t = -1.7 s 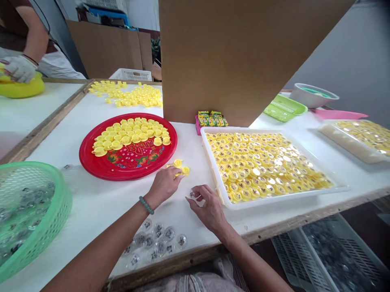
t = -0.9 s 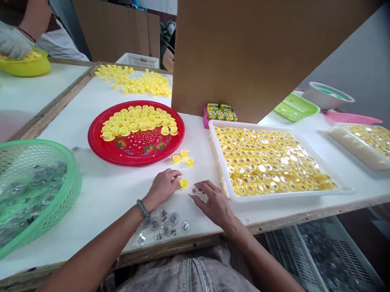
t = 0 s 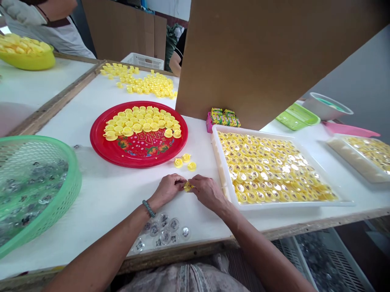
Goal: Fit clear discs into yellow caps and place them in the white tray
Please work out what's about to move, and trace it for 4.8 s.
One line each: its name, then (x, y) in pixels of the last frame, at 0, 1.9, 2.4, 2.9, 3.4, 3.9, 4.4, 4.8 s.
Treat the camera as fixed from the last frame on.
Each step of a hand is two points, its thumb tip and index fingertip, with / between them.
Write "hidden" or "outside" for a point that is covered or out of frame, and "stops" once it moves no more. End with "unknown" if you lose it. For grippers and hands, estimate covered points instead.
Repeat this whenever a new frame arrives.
yellow cap: (188, 187) (241, 191) (323, 187) hidden hidden hidden hidden hidden
clear printed disc: (189, 185) (242, 190) (324, 187) hidden hidden hidden hidden hidden
clear printed disc: hidden hidden hidden hidden (184, 232) (195, 202) (193, 195) (189, 193)
right hand: (192, 187)/(190, 188) (243, 197)/(243, 191) (324, 186)/(328, 187) (311, 169)/(310, 161) (187, 236)/(188, 234) (196, 204)/(197, 200) (196, 196)/(195, 193) (190, 199)/(188, 188)

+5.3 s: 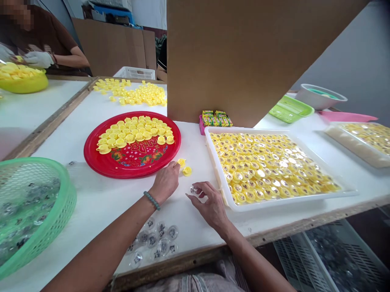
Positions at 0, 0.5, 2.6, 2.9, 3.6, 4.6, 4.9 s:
yellow cap: (174, 165) (176, 190) (226, 183) (331, 180) hidden hidden hidden
clear printed disc: (195, 191) (189, 196) (231, 182) (334, 179) hidden hidden hidden
clear printed disc: hidden hidden hidden hidden hidden (180, 211) (184, 200)
left hand: (177, 171)/(182, 167) (175, 195)/(179, 183) (178, 187)/(174, 182) unknown
right hand: (191, 195)/(192, 188) (188, 200)/(188, 192) (229, 188)/(229, 179) (322, 179)/(327, 176) (287, 169)/(283, 161) (182, 217)/(180, 209) (182, 208)/(182, 193)

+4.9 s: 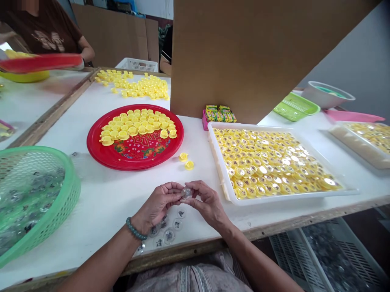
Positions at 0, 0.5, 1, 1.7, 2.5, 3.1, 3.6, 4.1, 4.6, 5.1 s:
yellow cap: (190, 165) (190, 165) (190, 165) (190, 165) (190, 165) (190, 165) (189, 165) (186, 183) (186, 186) (185, 186)
clear printed disc: (187, 192) (182, 194) (185, 192) (186, 190) (188, 191) (187, 185) (202, 181) (197, 184) (186, 184) (185, 185)
left hand: (185, 195)/(184, 189) (180, 191)/(183, 188) (185, 194)/(187, 187) (188, 192)/(186, 188) (189, 194)/(189, 189) (189, 183)/(190, 183) (193, 169)/(193, 165) (186, 182)/(192, 179) (185, 187)/(188, 175) (185, 186)/(187, 174)
right hand: (185, 200)/(185, 185) (183, 199)/(179, 187) (185, 201)/(183, 189) (190, 192)/(187, 190) (194, 191)/(193, 190) (188, 191)/(185, 181) (198, 184)/(197, 176) (195, 188)/(193, 179) (190, 187)/(182, 183) (188, 188)/(182, 184)

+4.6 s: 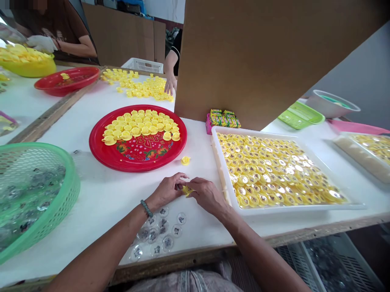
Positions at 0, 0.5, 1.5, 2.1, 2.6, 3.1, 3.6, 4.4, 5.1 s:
yellow cap: (186, 191) (186, 190) (189, 194) (192, 195) (338, 188) (327, 186) hidden hidden hidden
clear printed disc: (188, 189) (186, 190) (190, 193) (191, 194) (337, 187) (326, 185) hidden hidden hidden
clear printed disc: hidden hidden hidden hidden hidden hidden (183, 225) (191, 192) (188, 194)
right hand: (191, 193)/(183, 188) (189, 193)/(183, 189) (191, 200)/(188, 195) (191, 204)/(193, 199) (328, 187)/(332, 186) (323, 187)/(326, 184) (188, 228)/(178, 223) (195, 187)/(192, 191) (194, 198)/(186, 188)

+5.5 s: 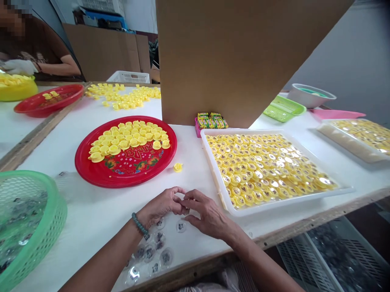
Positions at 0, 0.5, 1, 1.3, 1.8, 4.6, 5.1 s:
yellow cap: (178, 167) (178, 177) (178, 188) (177, 195) (176, 195) hidden hidden
clear printed disc: (183, 204) (202, 205) (199, 207) (187, 200) (176, 194) hidden hidden
left hand: (183, 212)/(191, 196) (184, 172)/(191, 168) (183, 189)/(177, 189) (172, 192)/(174, 196) (174, 194)/(177, 193) (178, 189)/(173, 193) (135, 155)/(130, 154)
right hand: (187, 215)/(179, 208) (195, 211)/(197, 201) (191, 213)/(194, 205) (182, 205)/(183, 196) (179, 197)/(175, 197) (278, 184)/(274, 174) (198, 181)/(193, 173)

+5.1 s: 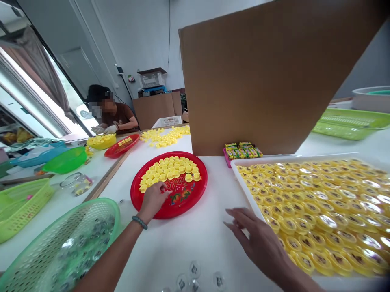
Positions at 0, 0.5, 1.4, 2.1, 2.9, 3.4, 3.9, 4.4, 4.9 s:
bunch of yellow caps: (191, 173) (191, 172) (188, 175) (188, 178) (189, 187) (208, 224) stops
yellow cap: hidden hidden hidden hidden hidden hidden (195, 239) (193, 258) (194, 262)
left hand: (171, 189)/(167, 188) (194, 180)/(187, 168) (183, 182)/(181, 167) (187, 186)/(185, 171) (190, 197)/(187, 182) (209, 242)/(202, 217) (198, 244)/(195, 237) (197, 261)/(192, 252) outside/(196, 278)
right hand: (232, 222)/(225, 212) (199, 178)/(194, 167) (196, 184)/(189, 171) (196, 188)/(187, 172) (196, 196)/(186, 181) (216, 235)/(206, 210) (225, 291)/(218, 287) outside outside

